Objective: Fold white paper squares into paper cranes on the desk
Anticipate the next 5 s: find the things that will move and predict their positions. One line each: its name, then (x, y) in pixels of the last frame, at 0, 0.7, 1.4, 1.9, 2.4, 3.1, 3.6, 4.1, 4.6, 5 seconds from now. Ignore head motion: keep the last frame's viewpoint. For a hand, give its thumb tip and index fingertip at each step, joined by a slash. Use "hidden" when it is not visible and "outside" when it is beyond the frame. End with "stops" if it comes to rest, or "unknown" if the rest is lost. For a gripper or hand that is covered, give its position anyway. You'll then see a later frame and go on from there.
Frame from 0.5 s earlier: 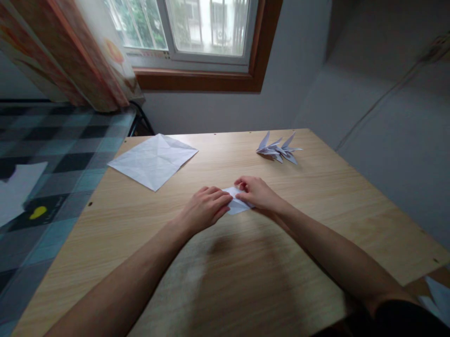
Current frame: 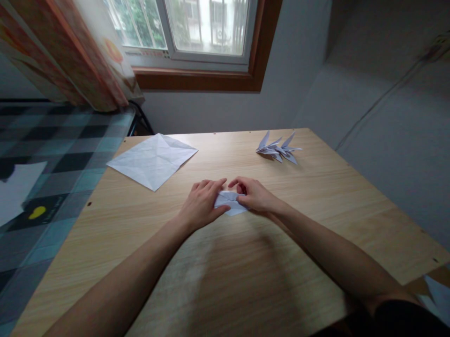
white folded paper crane: (231, 202) (229, 193) (227, 195) (227, 194) (228, 193) (231, 193) (231, 195) (230, 200) (228, 193) (223, 189)
left hand: (227, 205)/(227, 182) (224, 197)/(222, 179) (222, 207)/(226, 202) (225, 199)/(219, 201) (225, 202)/(231, 201) (227, 204)/(230, 202) (227, 203)/(229, 202) (223, 199)/(225, 200) (221, 192)/(214, 181) (226, 193)/(227, 191)
right hand: (242, 198)/(229, 190) (235, 193)/(235, 193) (235, 203)/(234, 205) (233, 197)/(235, 198) (237, 202)/(228, 203) (237, 191)/(230, 186) (238, 193)/(231, 198) (233, 197)/(230, 190) (229, 192)/(229, 186) (226, 190)/(232, 181)

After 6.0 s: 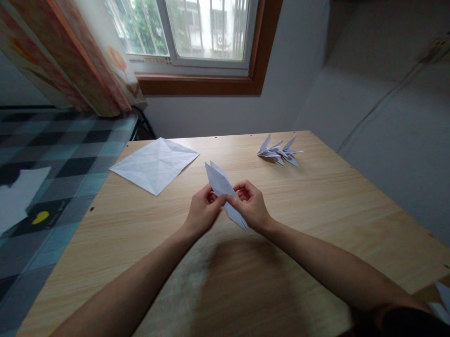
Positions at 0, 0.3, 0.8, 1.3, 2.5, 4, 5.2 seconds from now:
white folded paper crane: (224, 193) (222, 186) (214, 187) (214, 187) (228, 203) (228, 201) (223, 203)
right hand: (225, 196)/(233, 193) (234, 196)/(230, 198) (229, 203)/(224, 203) (230, 199)/(223, 192) (233, 194)/(233, 191) (229, 197)/(232, 182) (231, 201)/(230, 194)

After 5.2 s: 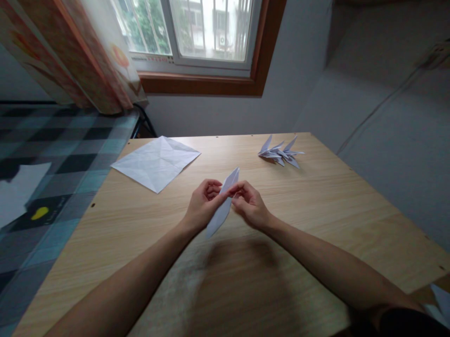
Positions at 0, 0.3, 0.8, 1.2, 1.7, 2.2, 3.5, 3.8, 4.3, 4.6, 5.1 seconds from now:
white folded paper crane: (224, 201) (223, 196) (231, 198) (231, 195) (228, 185) (227, 191) (226, 186) (226, 182) (227, 184) (229, 184) (233, 202)
left hand: (230, 195)/(222, 188) (223, 195)/(217, 193) (222, 203)/(229, 193) (229, 199)/(228, 191) (227, 195)/(218, 189) (228, 194)/(223, 198) (233, 200)/(232, 192) (231, 196)/(231, 191) (233, 198)/(227, 194) (227, 197)/(218, 189) (233, 202)/(227, 209)
right hand: (232, 199)/(231, 193) (230, 197)/(237, 187) (237, 190)/(237, 187) (234, 198)/(233, 190) (230, 195)/(236, 183) (226, 197)/(232, 197) (226, 202)/(232, 196) (227, 199)/(232, 194) (228, 198)/(236, 195) (230, 195)/(235, 185) (232, 193)/(235, 193)

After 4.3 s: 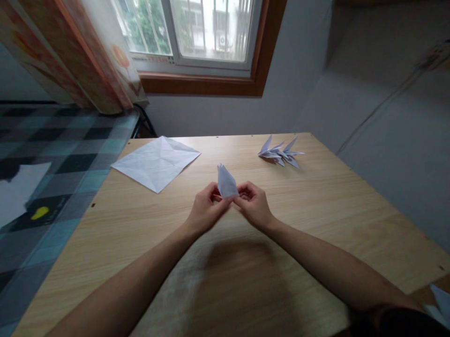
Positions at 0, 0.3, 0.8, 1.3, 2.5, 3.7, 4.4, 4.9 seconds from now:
white folded paper crane: (227, 184) (229, 184) (233, 202) (228, 191) (227, 201) stops
left hand: (233, 199)/(227, 195) (227, 197)/(218, 189) (233, 202)/(227, 209) (232, 198)/(224, 200) (228, 193)/(234, 191) (229, 195)/(230, 193) (228, 193)/(227, 192) (226, 192)/(225, 190)
right hand: (228, 198)/(236, 195) (230, 196)/(235, 185) (232, 193)/(235, 193) (227, 200)/(232, 192) (234, 196)/(240, 186) (235, 200)/(239, 193) (233, 194)/(236, 194) (237, 192)/(239, 188)

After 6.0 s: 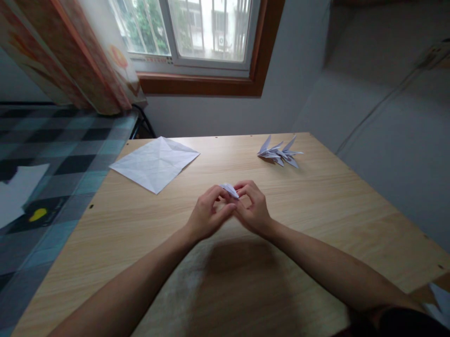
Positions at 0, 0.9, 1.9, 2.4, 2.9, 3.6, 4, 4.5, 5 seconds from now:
white folded paper crane: (231, 192) (229, 193) (231, 190) (230, 184) (232, 181) (232, 179) (235, 181) (252, 161) (254, 152)
left hand: (233, 205)/(229, 204) (231, 203)/(228, 210) (222, 193)/(218, 200) (215, 188)/(209, 194) (209, 187)/(200, 184) (206, 186)/(197, 183) (209, 186)/(200, 184) (210, 186)/(203, 184) (211, 187)/(206, 185)
right hand: (232, 200)/(237, 202) (230, 204)/(234, 202) (246, 184)/(249, 190) (251, 174)/(254, 180) (258, 173)/(264, 173) (260, 172)/(266, 172) (261, 172)/(264, 171) (270, 165)/(271, 163) (262, 167)/(264, 157)

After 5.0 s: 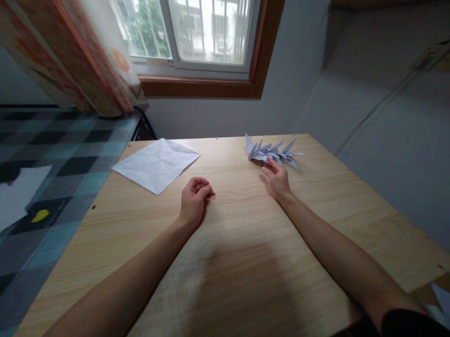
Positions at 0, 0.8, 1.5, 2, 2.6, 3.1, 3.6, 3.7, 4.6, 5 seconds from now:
creased white paper square: (157, 165) (157, 165) (161, 163) (223, 170) (241, 214) (239, 213) (235, 205) (235, 204) (229, 206) (235, 208)
left hand: (212, 187)/(206, 185) (186, 179)/(173, 168) (165, 184)/(172, 175) (206, 173)/(203, 181) (204, 207)/(197, 185) (226, 223)/(219, 195) (212, 207)/(203, 186) (212, 207)/(203, 187) (200, 194)/(190, 167) (208, 213)/(215, 206)
right hand: (262, 167)/(263, 158) (255, 175)/(257, 161) (255, 177)/(255, 166) (259, 173)/(261, 163) (258, 176)/(255, 165) (235, 213)/(234, 189) (263, 179)/(268, 166) (263, 179)/(267, 168) (259, 203)/(258, 205) (258, 211)/(254, 204)

